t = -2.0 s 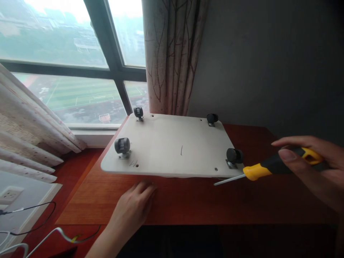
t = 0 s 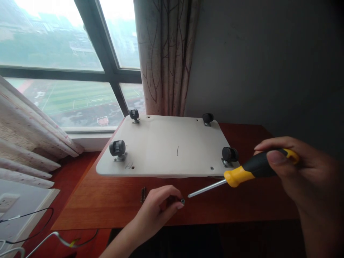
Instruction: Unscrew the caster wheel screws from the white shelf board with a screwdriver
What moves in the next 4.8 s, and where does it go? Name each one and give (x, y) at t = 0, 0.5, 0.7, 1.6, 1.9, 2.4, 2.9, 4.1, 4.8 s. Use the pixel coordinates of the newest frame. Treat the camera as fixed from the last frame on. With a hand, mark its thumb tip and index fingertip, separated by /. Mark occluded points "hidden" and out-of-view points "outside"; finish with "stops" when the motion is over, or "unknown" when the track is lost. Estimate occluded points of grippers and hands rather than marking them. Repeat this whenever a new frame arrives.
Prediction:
yellow and black screwdriver: (246, 173) (238, 176) (237, 176) (246, 107) (212, 92) (208, 91) (206, 95) (207, 100) (206, 99)
dark metal screw: (180, 200) (184, 206) (185, 205) (200, 141) (198, 115) (198, 117) stops
left hand: (181, 203)/(181, 203) (185, 209)/(186, 210) (187, 208)/(188, 209) (202, 143)/(202, 143) (197, 117)/(199, 117) (198, 117)/(199, 116) (197, 120)/(198, 119) (152, 183)/(159, 174) (153, 183)/(159, 175)
right hand: (263, 150)/(258, 153) (250, 155)/(246, 156) (245, 155)/(243, 156) (258, 94)/(254, 82) (213, 82)/(211, 76) (207, 79)/(206, 75) (203, 84)/(203, 81) (206, 82)/(209, 85) (202, 86)/(208, 85)

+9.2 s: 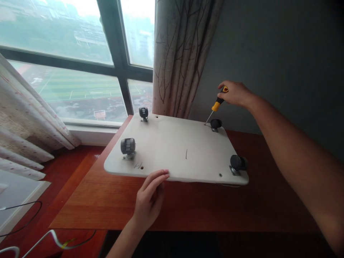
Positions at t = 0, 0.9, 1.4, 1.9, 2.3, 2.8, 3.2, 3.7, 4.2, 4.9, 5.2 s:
yellow and black screwdriver: (217, 105) (217, 106) (216, 104) (216, 105) (222, 109) (217, 195) (206, 205) (203, 207) (202, 208) (204, 208) (204, 211)
dark metal screw: hidden hidden hidden hidden hidden hidden hidden (141, 198) (137, 182) (142, 167) (144, 167)
dark metal screw: hidden hidden hidden hidden (149, 197) (149, 197) (149, 197) (149, 194) (172, 186) stops
left hand: (161, 186)/(170, 177) (161, 186)/(171, 178) (161, 187)/(171, 179) (161, 187)/(171, 179) (155, 190)/(160, 180) (144, 204)/(152, 193) (144, 202)/(144, 197) (140, 199)/(139, 202) (132, 185)/(133, 181) (139, 166)/(139, 164) (153, 186)/(155, 177)
right hand: (217, 96)/(217, 90) (216, 95)/(216, 92) (215, 95)/(216, 91) (216, 94)/(219, 91) (231, 96)/(231, 94) (233, 184)/(230, 179) (220, 198)/(215, 193) (216, 199)/(212, 193) (217, 199)/(213, 194) (218, 198)/(215, 193) (218, 203)/(215, 196)

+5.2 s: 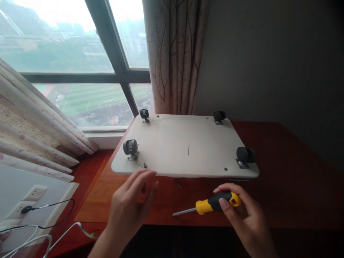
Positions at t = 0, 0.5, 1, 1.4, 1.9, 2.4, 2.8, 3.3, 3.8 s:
yellow and black screwdriver: (208, 206) (128, 192) (79, 166) (83, 164) (90, 156) (112, 141) (129, 130) (128, 131) hidden
dark metal screw: (145, 166) (145, 166) (145, 166) (145, 166) (145, 166) (148, 166) (151, 166) (153, 165) hidden
left hand: (155, 183)/(156, 175) (154, 186)/(152, 184) (119, 152)/(119, 156) (124, 151)/(121, 155) (128, 148)/(123, 149) unknown
right hand: (221, 198)/(219, 191) (206, 202)/(199, 188) (204, 194)/(198, 193) (204, 194)/(197, 193) (203, 194)/(197, 193) (203, 194)/(196, 193) (212, 193)/(207, 186) (209, 187)/(212, 168) (208, 188)/(212, 169)

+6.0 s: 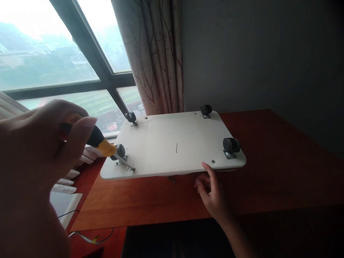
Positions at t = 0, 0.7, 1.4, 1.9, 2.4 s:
yellow and black screwdriver: hidden hidden (108, 156) (94, 154) (98, 151)

